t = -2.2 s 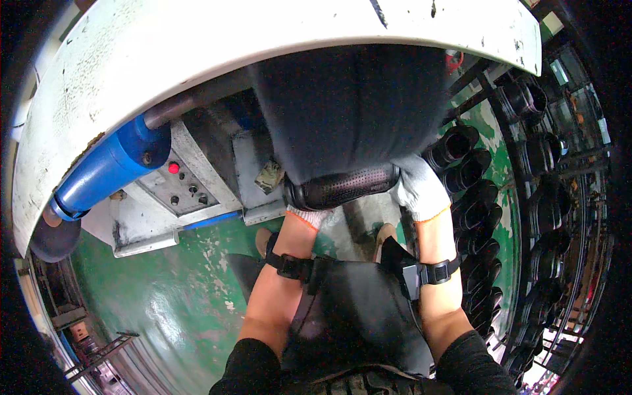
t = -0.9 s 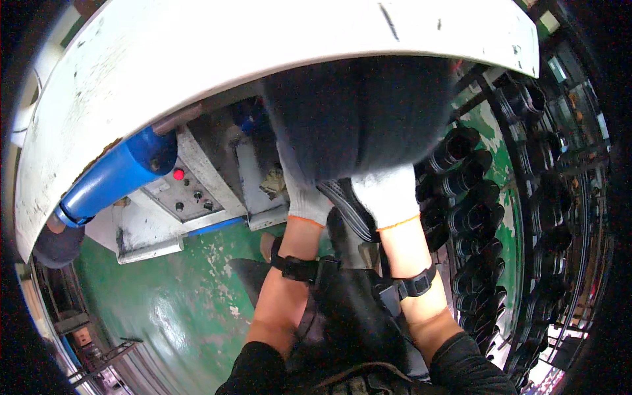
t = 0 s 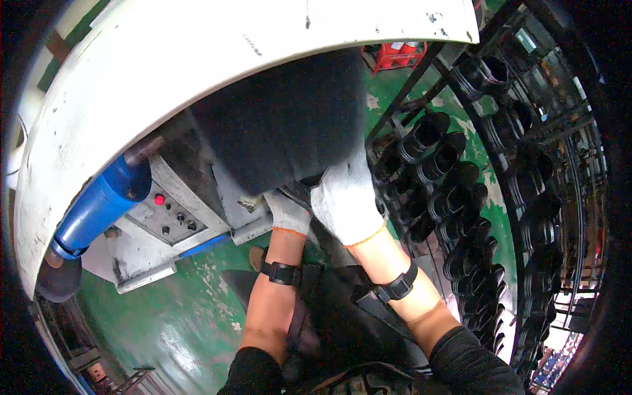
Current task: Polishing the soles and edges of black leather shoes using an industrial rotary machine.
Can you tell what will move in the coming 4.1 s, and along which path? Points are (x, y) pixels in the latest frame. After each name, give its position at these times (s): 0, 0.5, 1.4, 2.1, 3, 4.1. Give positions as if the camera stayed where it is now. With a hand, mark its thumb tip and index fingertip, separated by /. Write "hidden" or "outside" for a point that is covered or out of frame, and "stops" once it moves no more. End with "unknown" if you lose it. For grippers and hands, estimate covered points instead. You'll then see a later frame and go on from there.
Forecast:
black leather shoe: (301, 193) (332, 210) hidden hidden hidden hidden
black leather shoe: hidden hidden hidden hidden (322, 264) (282, 203)
left hand: (262, 172)/(279, 153) (290, 184)/(348, 172) (370, 218)/(395, 208) (365, 211)/(385, 204) (290, 202)/(338, 192) (233, 162)/(236, 148)
right hand: (320, 180)/(322, 164) (363, 223)/(338, 198) unknown

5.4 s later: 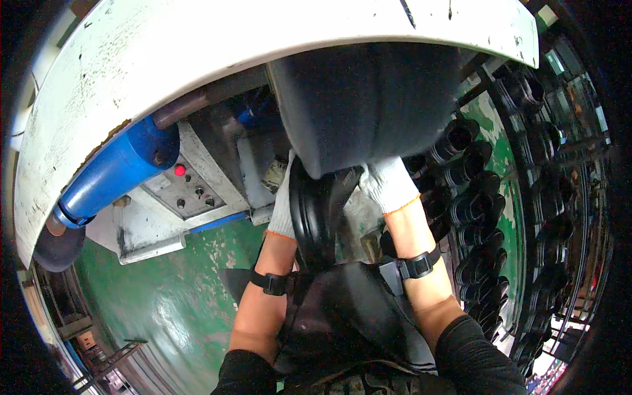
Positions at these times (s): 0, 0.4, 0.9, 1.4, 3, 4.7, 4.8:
black leather shoe: (318, 212) (339, 190) (313, 161) (265, 150) (374, 185) hidden hidden
left hand: (309, 157)/(323, 144) (382, 172)/(366, 133) (295, 139)/(315, 124) (223, 146)/(247, 118) (321, 150)/(369, 135) (396, 190)/(417, 192) (395, 190)/(416, 192)
right hand: (364, 158)/(355, 133) (390, 155)/(387, 140) (368, 157)/(360, 137) (311, 165)/(311, 147) (388, 177)/(367, 151) unknown

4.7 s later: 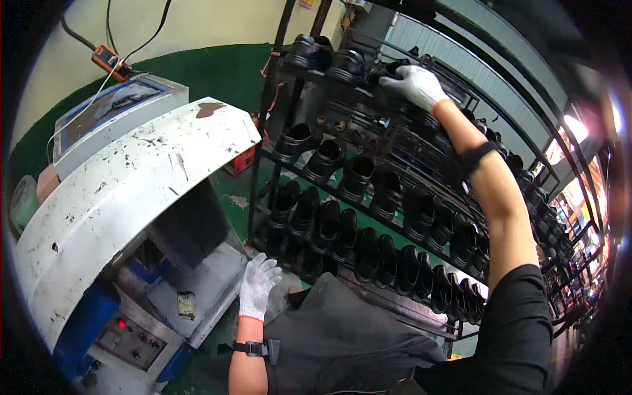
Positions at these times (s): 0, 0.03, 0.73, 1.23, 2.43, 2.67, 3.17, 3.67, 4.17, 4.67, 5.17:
black leather shoe: (388, 77) (386, 78) (254, 298) (231, 296) (233, 295) (230, 308) (224, 311) (217, 290) (226, 285) (172, 287) (224, 288)
left hand: (248, 263)/(264, 256) (248, 264)/(264, 257) (227, 277)/(240, 262) (188, 280)/(203, 262) (168, 283)/(178, 273) (167, 275)/(179, 271) (173, 271)/(186, 261) (223, 273)/(207, 258) (195, 271)/(191, 262) (149, 288)/(150, 270) (168, 279)/(174, 262)
right hand: (379, 84)/(399, 85) (379, 89)/(399, 90) (273, 307)/(269, 301) (224, 259)/(214, 255) (214, 269)/(204, 257) (218, 270)/(210, 262) (218, 264)/(210, 256) (234, 252)/(222, 243) (230, 263)/(223, 257) (202, 281)/(190, 266) (211, 260)/(202, 243)

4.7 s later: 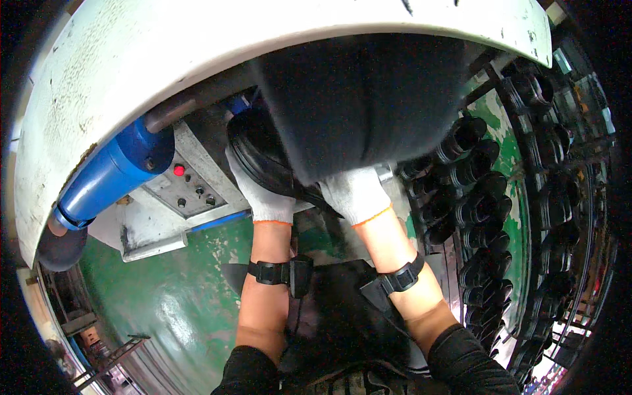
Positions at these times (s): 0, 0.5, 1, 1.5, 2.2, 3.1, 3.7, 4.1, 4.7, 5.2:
black leather shoe: (269, 158) (339, 198) (400, 189) (336, 185) (384, 226) hidden hidden hidden hidden hidden
black leather shoe: hidden hidden hidden hidden hidden hidden hidden hidden (481, 295) (357, 237)
left hand: (235, 147)/(250, 122) (270, 144)/(293, 125) (347, 137)/(363, 123) (286, 154)/(313, 132) (345, 168)/(396, 170) (399, 198)/(416, 192) (403, 207)/(415, 200) (400, 203)/(414, 195) (388, 202)/(426, 206) (307, 179)/(350, 163)
right hand: (317, 171)/(313, 143) (348, 154)/(349, 125) (424, 146)/(421, 129) (362, 164)/(361, 142) (378, 264)/(372, 255) unknown

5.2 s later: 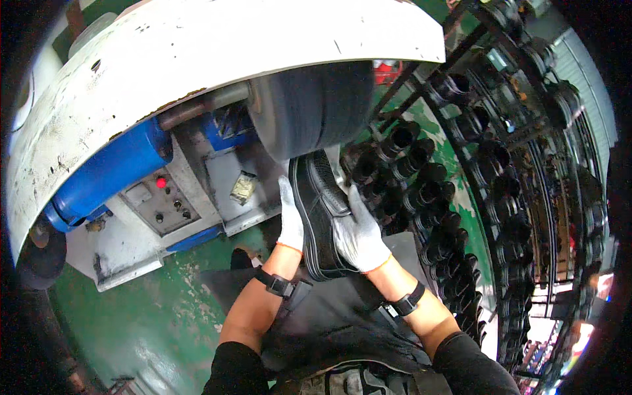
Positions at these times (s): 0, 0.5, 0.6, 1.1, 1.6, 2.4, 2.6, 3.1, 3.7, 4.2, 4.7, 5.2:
black leather shoe: (323, 214) (302, 203) (300, 203) (284, 190) (280, 181) (286, 208) (286, 198) (312, 177) (297, 185) (235, 164) (311, 196) (345, 182)
left hand: (278, 174)/(308, 162) (247, 153)/(273, 147) (245, 148)/(268, 141) (235, 141)/(245, 131) (244, 148)/(266, 139) (282, 159)/(282, 150) (292, 169)/(288, 156) (274, 161)/(285, 151) (228, 149)/(245, 133) (198, 153)/(214, 133) (242, 153)/(257, 140) (295, 152)/(309, 134)
right hand: (349, 189)/(318, 182) (310, 174)/(303, 151) (306, 178)/(301, 154) (296, 151)/(293, 131) (305, 166)/(296, 150) (313, 162)/(308, 146) (326, 162)/(321, 142) (344, 146)/(333, 138) (313, 171)/(309, 153) (282, 190)/(272, 174) (313, 165)/(309, 150) (347, 151)/(351, 156)

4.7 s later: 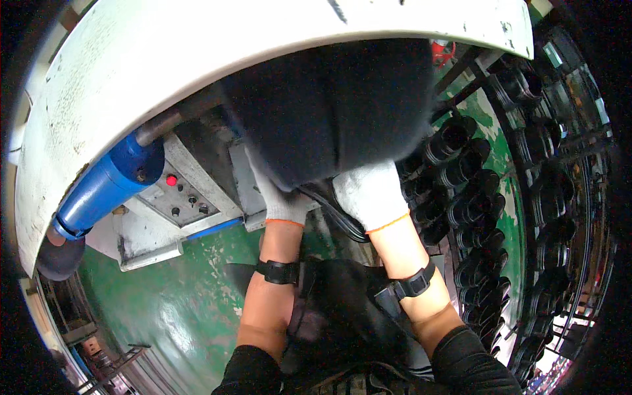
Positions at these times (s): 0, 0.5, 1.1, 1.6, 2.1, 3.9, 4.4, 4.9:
black leather shoe: (336, 209) (379, 197) (350, 203) (328, 191) (392, 246) hidden hidden hidden
black leather shoe: hidden hidden hidden hidden hidden (387, 304) (300, 272) (287, 212)
left hand: (255, 153)/(277, 134) (321, 152)/(340, 131) (278, 152)/(295, 134) (278, 155)/(312, 131) (339, 185)/(390, 185) (377, 209)/(411, 213) (284, 173)/(321, 158) (254, 143)/(280, 131)
right hand: (341, 173)/(338, 153) (385, 159)/(390, 165) (354, 171)/(351, 150) (359, 173)/(342, 156) (418, 286)/(414, 271) (367, 332)/(389, 339) (361, 188)/(311, 189) (328, 173)/(322, 149)

